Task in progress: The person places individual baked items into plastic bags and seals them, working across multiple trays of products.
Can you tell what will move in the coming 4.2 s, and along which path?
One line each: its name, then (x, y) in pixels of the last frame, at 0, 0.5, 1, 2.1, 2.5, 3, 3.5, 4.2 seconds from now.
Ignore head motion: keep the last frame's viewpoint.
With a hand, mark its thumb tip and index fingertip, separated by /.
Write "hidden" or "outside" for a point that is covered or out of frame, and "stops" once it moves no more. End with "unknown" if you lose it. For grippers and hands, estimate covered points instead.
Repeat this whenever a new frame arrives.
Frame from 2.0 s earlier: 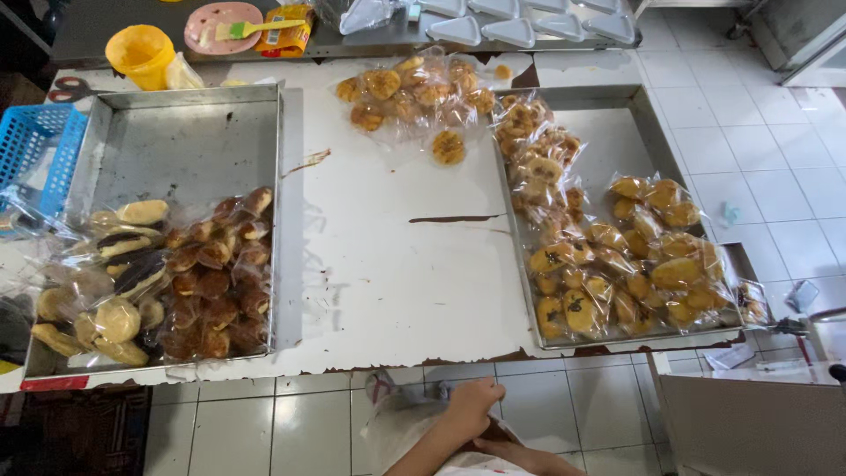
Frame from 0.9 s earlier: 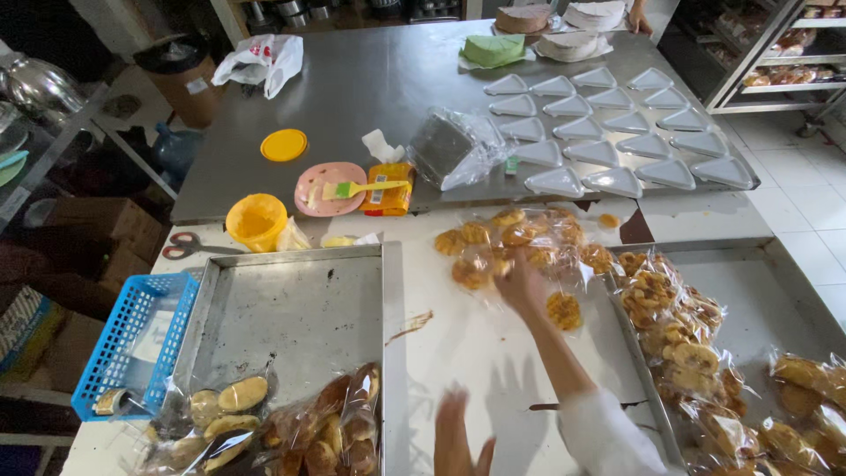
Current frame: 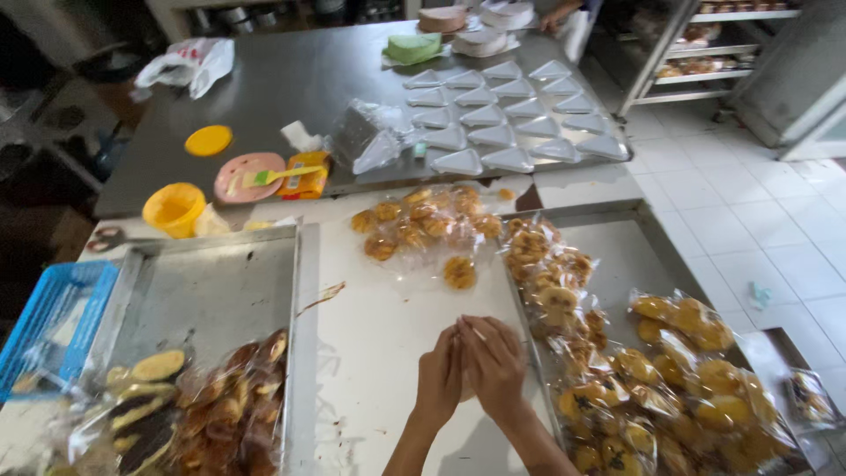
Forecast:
round golden bun in clear bag: (465, 374) (636, 373) (524, 383) (427, 348) (451, 332) (620, 222) stops
round golden bun in clear bag: hidden hidden hidden hidden hidden hidden (428, 230) (450, 382)
right hand: (469, 341)/(467, 325) (646, 391)/(636, 385) (523, 390)/(526, 369) (457, 357)/(463, 374) (484, 338)/(489, 340) (518, 229)/(527, 228) (419, 224)/(424, 226) (477, 336)/(480, 328)

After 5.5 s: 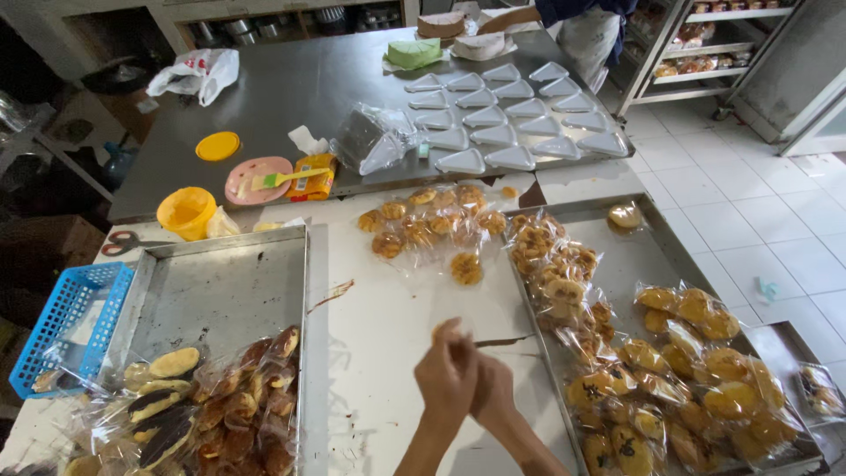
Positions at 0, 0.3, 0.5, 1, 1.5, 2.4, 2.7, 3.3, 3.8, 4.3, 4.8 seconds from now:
round golden bun in clear bag: (452, 337) (467, 363) (471, 361) (495, 312) (518, 311) (634, 208) stops
round golden bun in clear bag: (465, 267) (465, 267) (465, 267) (465, 267) (465, 267) (471, 258) (449, 279) (486, 393) (469, 395) (440, 369) (454, 360)
left hand: (467, 336)/(457, 320) (447, 321)/(456, 314) (448, 325)/(457, 323) (486, 310)/(489, 321) (496, 299)/(503, 304) (451, 308)/(444, 300) (421, 288)/(409, 265) (453, 365)/(461, 345) (460, 379)/(455, 343) (423, 337)/(420, 327) (431, 329)/(431, 319)
right hand: (462, 362)/(457, 345) (478, 375)/(474, 351) (510, 331)/(499, 328) (541, 321)/(536, 328) (558, 297)/(555, 302) (471, 249)/(489, 258) (470, 277)/(476, 277) (505, 358)/(494, 351) (471, 371)/(473, 351) (556, 317)/(547, 305) (464, 373)/(459, 353)

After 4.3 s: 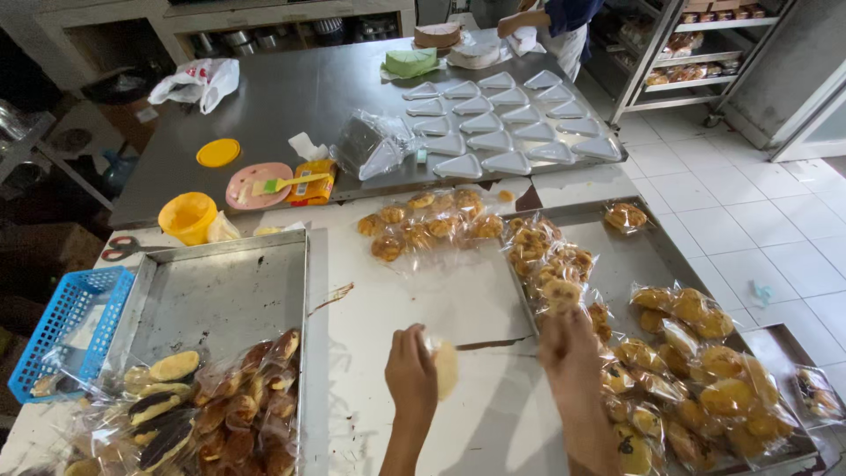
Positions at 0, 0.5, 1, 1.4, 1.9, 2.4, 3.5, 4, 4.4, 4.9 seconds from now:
round golden bun in clear bag: (440, 369) (453, 360) (457, 343) (452, 330) (535, 269) (595, 225) stops
round golden bun in clear bag: hidden hidden hidden hidden hidden (473, 216) (469, 376) (461, 345) (473, 328) (478, 341)
left hand: (423, 337)/(421, 327) (431, 327)/(432, 318) (424, 340)/(429, 336) (422, 347)/(431, 359) (469, 303)/(460, 297) (446, 305)/(412, 288) (449, 370)/(448, 329) (453, 328)/(444, 311) (474, 323)/(453, 304) (441, 320)/(452, 318)
right hand: (554, 316)/(544, 305) (464, 373)/(459, 354) (497, 339)/(488, 339) (489, 340)/(488, 346) (588, 243)/(590, 249) (466, 220)/(478, 221) (469, 326)/(465, 315) (473, 369)/(483, 337) (478, 342)/(478, 331) (512, 325)/(503, 325)

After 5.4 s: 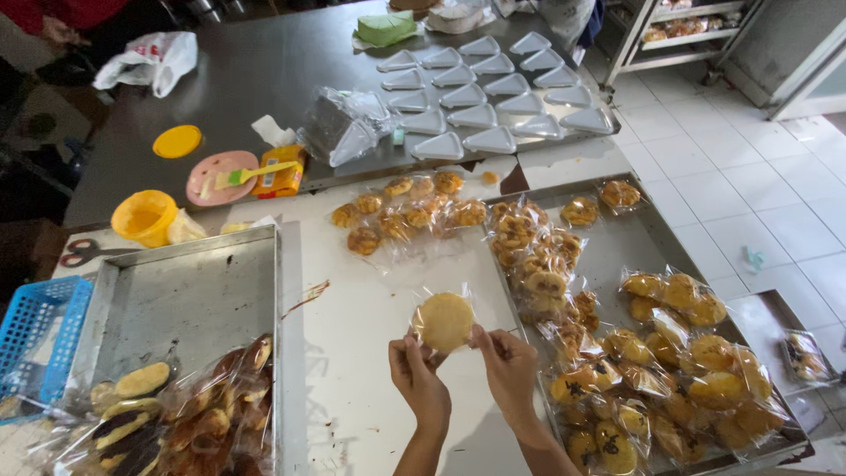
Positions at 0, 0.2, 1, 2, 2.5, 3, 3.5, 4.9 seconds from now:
round golden bun in clear bag: (443, 321) (455, 302) (632, 244) stops
round golden bun in clear bag: (468, 213) (468, 213) (469, 209) (419, 367) (437, 388) (454, 391) (412, 337) (426, 341)
left hand: (409, 340)/(421, 352) (420, 304)/(427, 325) (407, 294)/(381, 283) (386, 363)/(391, 340) (416, 381)/(405, 346) (423, 381)/(420, 357) (416, 376)/(386, 353) (374, 363)/(384, 373)
right hand: (478, 332)/(474, 345) (499, 321)/(487, 322) (442, 228)/(448, 209) (428, 356)/(430, 339) (445, 344)/(442, 324) (516, 295)/(506, 294) (420, 368)/(416, 347) (456, 358)/(459, 381)

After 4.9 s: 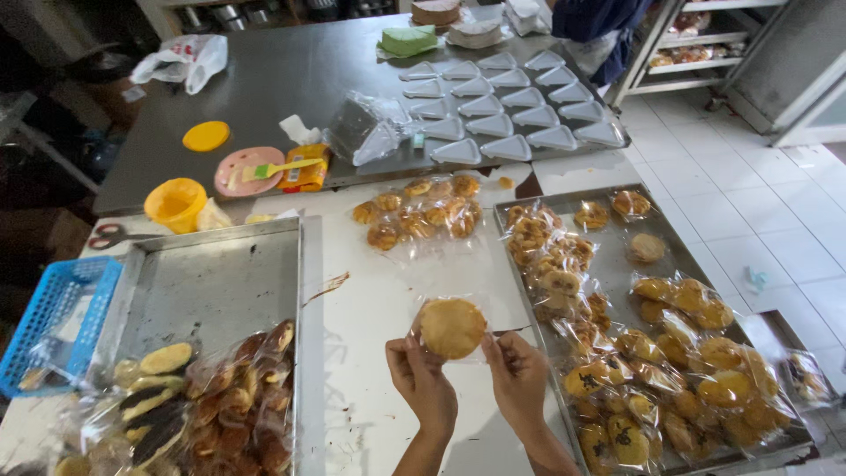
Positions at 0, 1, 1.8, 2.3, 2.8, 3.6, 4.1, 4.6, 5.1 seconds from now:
round golden bun in clear bag: (452, 328) (621, 237) stops
golden bun in clear bag: hidden hidden (448, 225) (466, 347) (467, 379) (417, 349) (446, 364) (475, 360) (430, 328)
left hand: (409, 339)/(418, 349) (427, 290)/(432, 284) (413, 311)/(386, 291) (442, 319)/(455, 308) (459, 356)/(461, 342) (429, 344)/(407, 326) (424, 344)/(434, 328) (437, 352)/(443, 352) (398, 361)/(413, 353)
right hand: (489, 337)/(490, 360) (464, 242)/(454, 240) (439, 231)/(441, 236) (492, 290)/(486, 296) (475, 356)/(474, 334) (474, 381)/(477, 337) (482, 367)/(474, 346) (517, 346)/(504, 344) (482, 349)/(476, 354)

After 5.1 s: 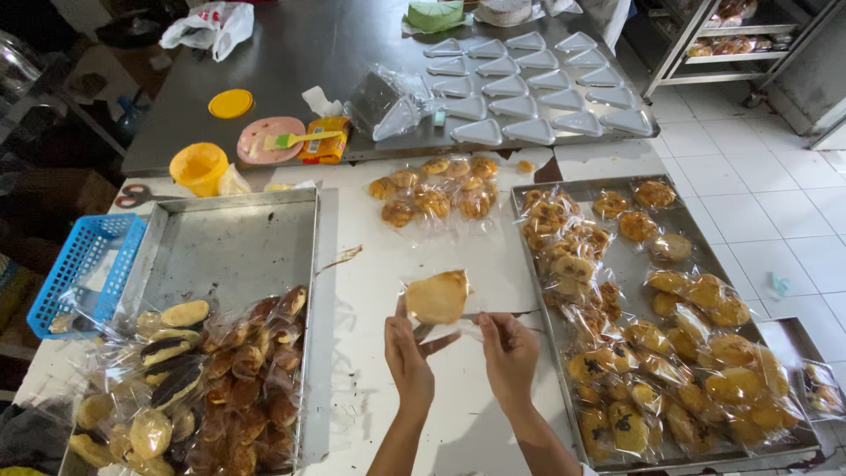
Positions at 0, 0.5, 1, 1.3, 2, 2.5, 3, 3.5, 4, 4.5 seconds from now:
golden bun in clear bag: (436, 297) (454, 307) (596, 257) (673, 230) stops
round golden bun in clear bag: hidden hidden hidden (485, 185) (475, 353) (471, 365) (476, 370) (411, 341) (442, 367) (456, 351)
left hand: (402, 323)/(417, 317) (431, 306)/(437, 322) (465, 273)/(453, 267) (441, 283)/(418, 272) (444, 304)/(465, 295) (470, 354)/(464, 315) (476, 362)/(466, 328) (418, 322)/(405, 307) (426, 326)/(448, 329) (431, 334)/(446, 331)
right hand: (485, 319)/(479, 324) (493, 318)/(494, 326) (565, 199)/(561, 202) (472, 189)/(476, 198) (502, 308)/(499, 307) (481, 307)/(480, 294) (489, 316)/(486, 309) (480, 338)/(478, 320) (462, 358)/(457, 358) (485, 332)/(477, 329)

